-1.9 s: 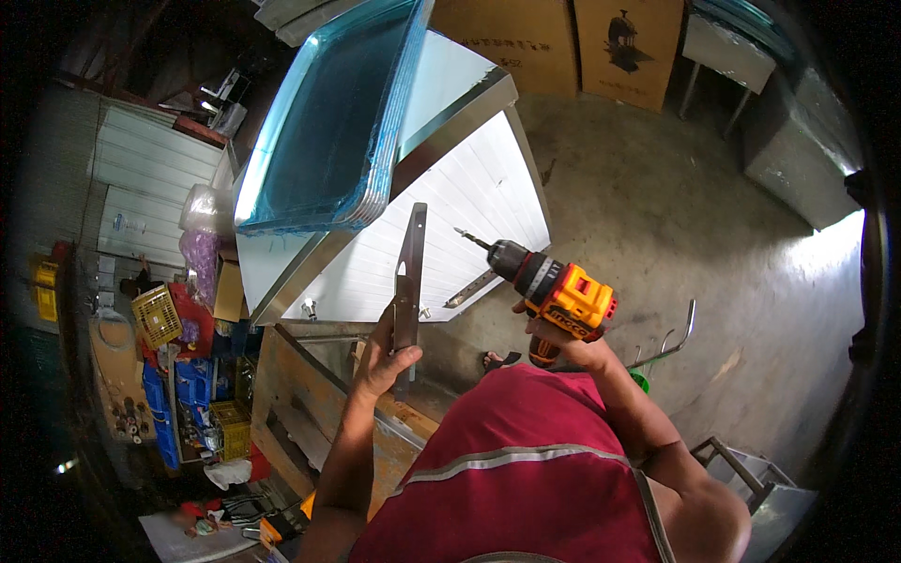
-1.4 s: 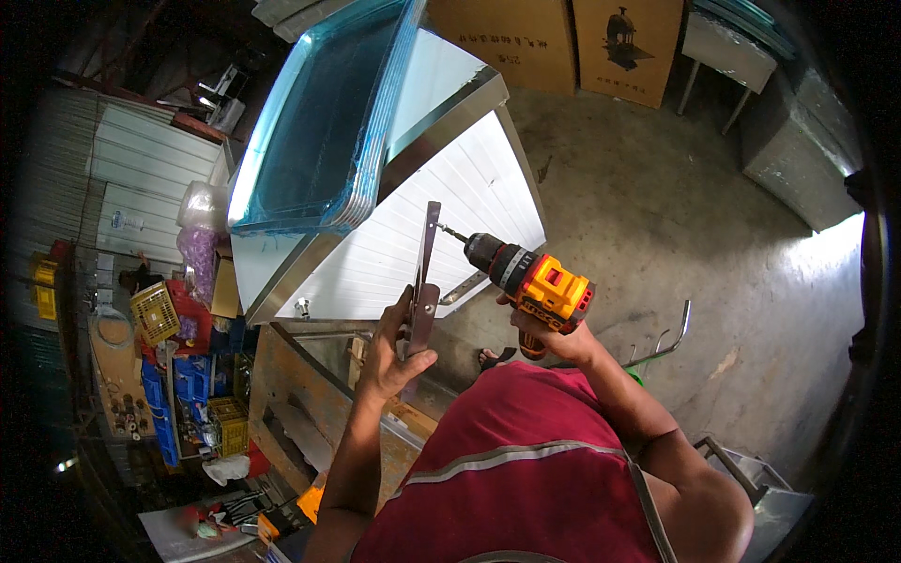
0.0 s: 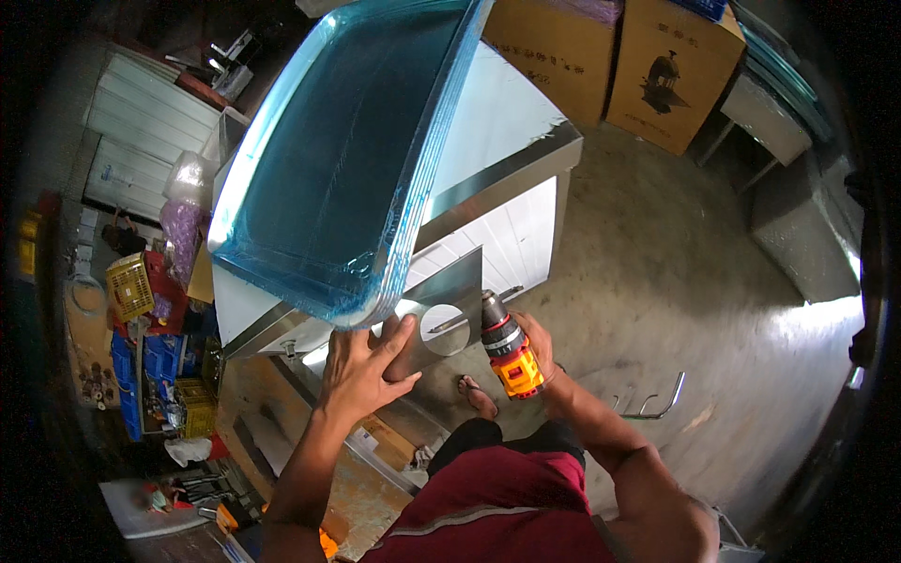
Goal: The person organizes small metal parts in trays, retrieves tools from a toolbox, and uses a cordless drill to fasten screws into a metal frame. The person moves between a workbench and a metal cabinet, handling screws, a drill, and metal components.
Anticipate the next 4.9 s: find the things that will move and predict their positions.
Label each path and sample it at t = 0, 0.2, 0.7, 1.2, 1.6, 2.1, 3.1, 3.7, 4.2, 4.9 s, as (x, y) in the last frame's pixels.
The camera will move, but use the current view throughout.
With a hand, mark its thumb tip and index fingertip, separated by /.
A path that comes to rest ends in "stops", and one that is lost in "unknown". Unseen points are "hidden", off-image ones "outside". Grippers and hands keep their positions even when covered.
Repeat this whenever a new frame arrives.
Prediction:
yellow cordless drill: (511, 358) (511, 353) (511, 354) (505, 355) (500, 354) (488, 334) (494, 273) (490, 227) (482, 198) (564, 321)
steel bracket with two round holes: (431, 318) (438, 308) (443, 306) (441, 302) (441, 288) (417, 280) (408, 252) (404, 221) (404, 205) (410, 218)
left hand: (409, 376)/(413, 318) (416, 370)/(415, 316) (410, 372)/(406, 315) (403, 362)/(405, 318) (398, 354)/(411, 333) (389, 343)/(398, 320) (396, 301)/(408, 275) (397, 275)/(408, 244) (399, 256)/(400, 223) (447, 257)/(433, 221)
right hand: (495, 353)/(503, 314) (490, 347)/(500, 309) (486, 348)/(497, 308) (482, 344)/(492, 311) (471, 352)/(489, 315) (472, 338)/(488, 299) (479, 295)/(511, 249) (485, 252)/(501, 215) (473, 225)/(485, 192) (560, 344)/(560, 329)

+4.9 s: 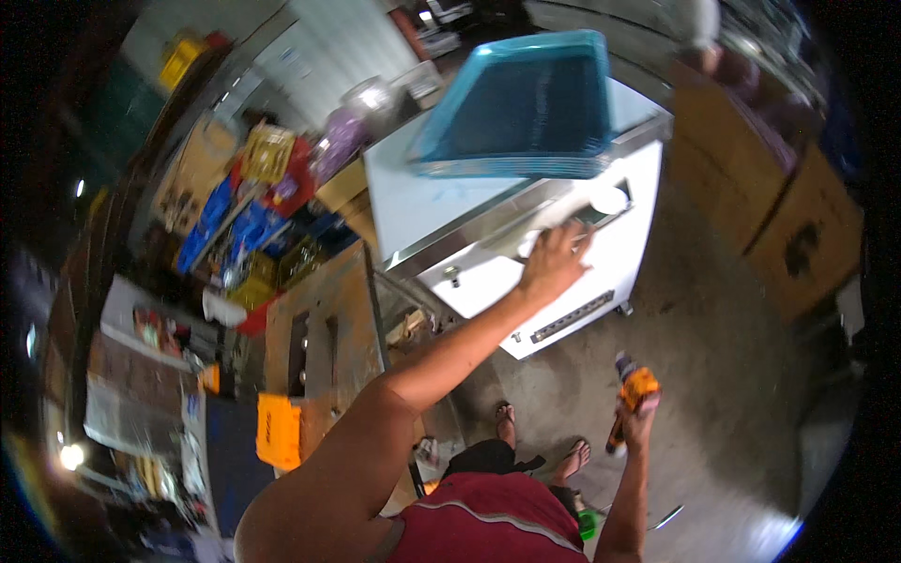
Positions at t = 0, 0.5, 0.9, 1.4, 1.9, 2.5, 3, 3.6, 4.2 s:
yellow cordless drill: (636, 386) (590, 434) (552, 406) (458, 421) (482, 406) (593, 361) (608, 354) (567, 344) (527, 308)
steel bracket with two round holes: (577, 222) (567, 219) (567, 219) (567, 219) (567, 219) (567, 219) (567, 219) (564, 216) (528, 210)
small screw: hidden hidden hidden hidden (412, 362) (510, 321) (572, 307) (515, 281) (509, 256)
left hand: (586, 271)/(592, 235) (441, 480)/(440, 478) (377, 493)/(376, 493) (386, 475)/(387, 474) (400, 365)/(407, 359) (489, 313)/(496, 309) (536, 312)/(531, 283) (480, 245)/(479, 240) (475, 233)/(472, 226)
right hand: (622, 403)/(629, 390) (590, 448)/(589, 437) (562, 428)/(561, 404) (464, 443)/(461, 412) (461, 440)/(467, 408) (560, 398)/(558, 372) (602, 387)/(586, 352) (541, 364)/(539, 345) (500, 326)/(513, 302)

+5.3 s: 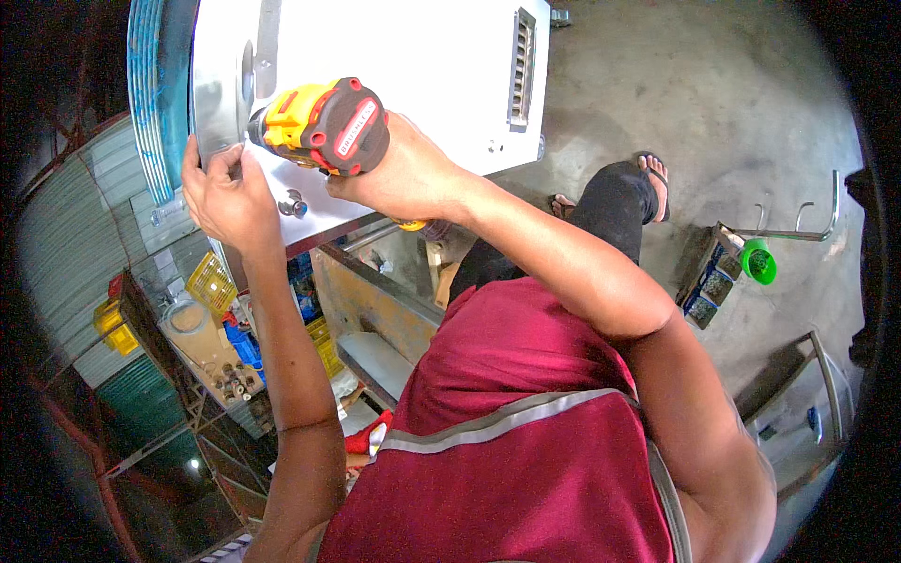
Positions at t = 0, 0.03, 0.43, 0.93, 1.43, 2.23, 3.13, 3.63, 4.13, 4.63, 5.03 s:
yellow cordless drill: (324, 129) (325, 128) (325, 116) (326, 115) (328, 125) (628, 85) (592, 171) (569, 39) outside outside outside
steel bracket with two round holes: (239, 68) (239, 67) (245, 59) (247, 58) (250, 57) outside outside outside (257, 4) (255, 11) (250, 13)
left hand: (248, 151)/(237, 148) (248, 151)/(238, 148) (239, 154)/(224, 147) (216, 166)/(205, 159) (215, 167)/(207, 160) (264, 134)/(252, 141) (320, 116)/(372, 87) (260, 111)/(285, 98) (241, 136)/(256, 106) (233, 146)/(252, 110) (234, 144)/(254, 106)
right hand: (335, 182)/(322, 145) (334, 182)/(320, 144) (329, 172)/(316, 142) (331, 173)/(317, 144) (329, 178)/(320, 148) (624, 134)/(621, 111) (605, 198)/(597, 163) (580, 79)/(575, 38) outside outside outside

